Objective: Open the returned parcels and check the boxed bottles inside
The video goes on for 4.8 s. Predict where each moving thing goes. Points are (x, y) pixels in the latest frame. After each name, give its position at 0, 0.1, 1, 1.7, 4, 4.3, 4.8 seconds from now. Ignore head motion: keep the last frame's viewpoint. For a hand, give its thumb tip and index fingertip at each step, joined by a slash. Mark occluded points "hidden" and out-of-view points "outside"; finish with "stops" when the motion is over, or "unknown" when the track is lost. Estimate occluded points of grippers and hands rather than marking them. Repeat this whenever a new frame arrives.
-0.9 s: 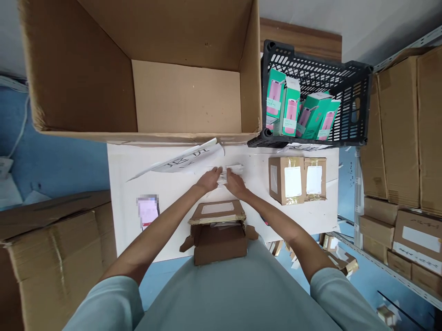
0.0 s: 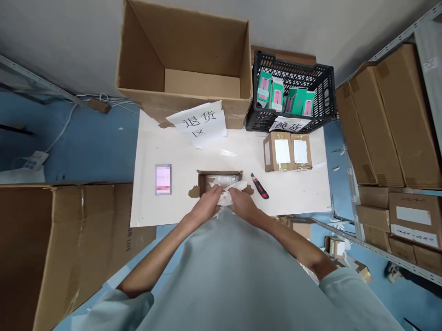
opened empty cardboard box: (220, 182) (220, 182) (221, 190) (220, 188) (295, 233) (304, 243) (304, 243)
crumpled white packing paper: (226, 191) (223, 192) (221, 184) (221, 184) (330, 251) (336, 269) hidden
left hand: (214, 203)/(224, 196) (212, 200)/(221, 192) (215, 172)/(216, 163) (212, 157)/(211, 153) (327, 245)/(322, 234) (333, 253)/(328, 246) (306, 237)/(298, 228)
right hand: (230, 201)/(228, 195) (228, 198)/(226, 192) (234, 168)/(232, 164) (229, 155)/(229, 156) unknown

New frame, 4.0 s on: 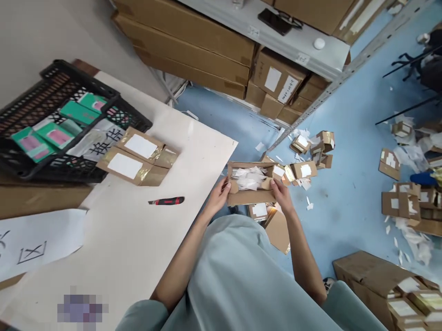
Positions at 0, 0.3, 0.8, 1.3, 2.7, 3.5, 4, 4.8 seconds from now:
opened empty cardboard box: (250, 183) (267, 177) (267, 177) (267, 177) hidden hidden hidden hidden
crumpled white packing paper: (249, 178) (272, 178) hidden hidden hidden hidden hidden hidden
taped cardboard parcel with white labels: (146, 150) (146, 150) (146, 150) (146, 150) (150, 149) (119, 254) (139, 252) (141, 247)
left hand: (230, 184)/(230, 176) (244, 181)/(245, 176) (209, 201)/(210, 197) (147, 240)/(156, 230) (87, 261)/(102, 249) (117, 279)/(100, 269) (136, 277)/(129, 267) (126, 279)/(135, 269)

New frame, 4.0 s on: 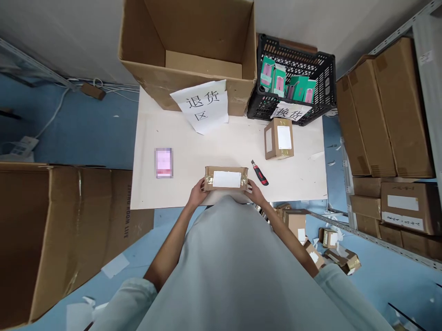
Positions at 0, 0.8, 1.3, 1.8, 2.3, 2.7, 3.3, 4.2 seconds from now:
taped cardboard parcel with white labels: (226, 179) (228, 178) (230, 174) (231, 177) (241, 176) (246, 177) (232, 177) (229, 176)
left hand: (211, 190)/(209, 177) (207, 184)/(207, 182) (213, 185)/(210, 181) (212, 179)/(207, 175) (232, 190)/(232, 180) (246, 193)/(249, 180) (217, 179)/(217, 179) (211, 180)/(207, 182)
right hand: (241, 191)/(243, 177) (248, 186)/(245, 182) (247, 183)/(246, 183) (249, 176)/(250, 177) (260, 177)/(258, 178) (265, 176)/(261, 179) (251, 177)/(251, 180) (244, 172)/(247, 178)

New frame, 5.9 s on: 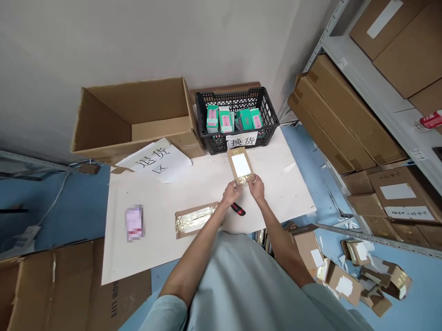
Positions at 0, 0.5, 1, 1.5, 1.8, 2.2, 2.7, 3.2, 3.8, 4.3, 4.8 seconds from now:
taped cardboard parcel with white labels: (240, 166) (255, 161) stops
taped cardboard parcel with white labels: (196, 220) (196, 220) (202, 218) stops
red and black utility knife: (237, 208) (237, 208) (232, 203) (220, 210) (186, 226) (181, 227) (178, 226) (178, 227) (221, 213) (222, 214) (228, 212)
left hand: (243, 187)/(239, 180) (256, 187)/(254, 175) (183, 217)/(178, 208) (181, 228)/(182, 221) (184, 228)/(187, 221) stops
right hand: (249, 178)/(251, 175) (261, 174)/(267, 171) (235, 211)/(236, 203) (224, 213)/(227, 210) (196, 225)/(197, 218) (191, 227)/(193, 220) (193, 223)/(193, 220) (197, 221)/(195, 220) (235, 209)/(230, 209) (237, 212)/(233, 212) (239, 211)/(234, 209)

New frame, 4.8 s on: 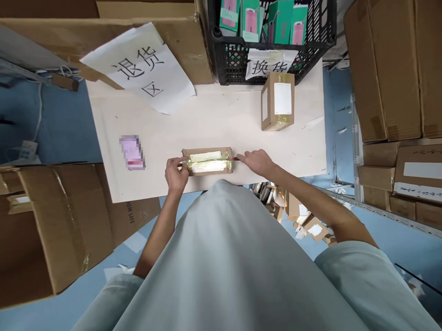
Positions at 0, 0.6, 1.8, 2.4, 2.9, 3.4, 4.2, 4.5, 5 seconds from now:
taped cardboard parcel with white labels: (207, 161) (201, 162) (215, 159) (212, 158) (212, 160) (213, 159) stops
red and black utility knife: (237, 159) (241, 158) (211, 176) (195, 166) (197, 171) (197, 174) (200, 179) (244, 165) (243, 167)
left hand: (183, 166)/(187, 159) (185, 169)/(188, 159) (203, 152)/(202, 150) (202, 151)/(203, 151) (199, 152)/(203, 152) (199, 152)/(202, 152) (196, 152)/(198, 153) (219, 157)/(219, 149) (232, 158)/(232, 152)
right hand: (247, 160)/(241, 158) (240, 163)/(237, 161) (210, 181)/(212, 165) (197, 180)/(202, 161) (196, 183)/(200, 165) (199, 186)/(201, 169) (209, 193)/(204, 175) (244, 170)/(248, 155) (244, 171)/(244, 157)

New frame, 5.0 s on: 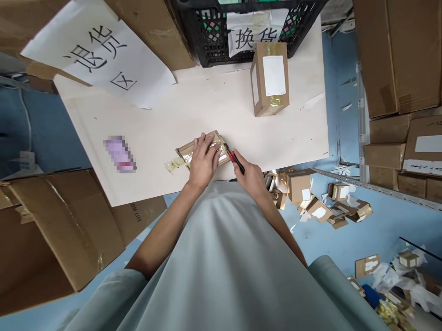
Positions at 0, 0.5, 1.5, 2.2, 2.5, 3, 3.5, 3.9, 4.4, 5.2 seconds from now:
taped cardboard parcel with white labels: (202, 152) (203, 152) (206, 154) (190, 161) (179, 163) (195, 157) (203, 157) (203, 158) (208, 157) (216, 158)
red and black utility knife: (235, 160) (229, 151) (232, 153) (250, 144) (235, 147) (221, 146) (193, 163) (185, 164) (227, 155) (241, 158)
left hand: (221, 152)/(222, 144) (222, 149)/(224, 141) (223, 152)/(227, 146) (189, 170)/(193, 159) (180, 175)/(169, 164) (175, 167)/(177, 162) (184, 163)/(187, 158) (184, 164)/(187, 158) (186, 163)/(188, 157) (194, 163)/(193, 157)
right hand: (236, 164)/(235, 148) (232, 162)/(228, 140) (238, 165)/(235, 146) (250, 152)/(253, 139) (234, 153)/(233, 153) (219, 152)/(221, 152) (197, 165)/(196, 159) (196, 164)/(193, 161) (240, 156)/(236, 155) (259, 166)/(251, 163)

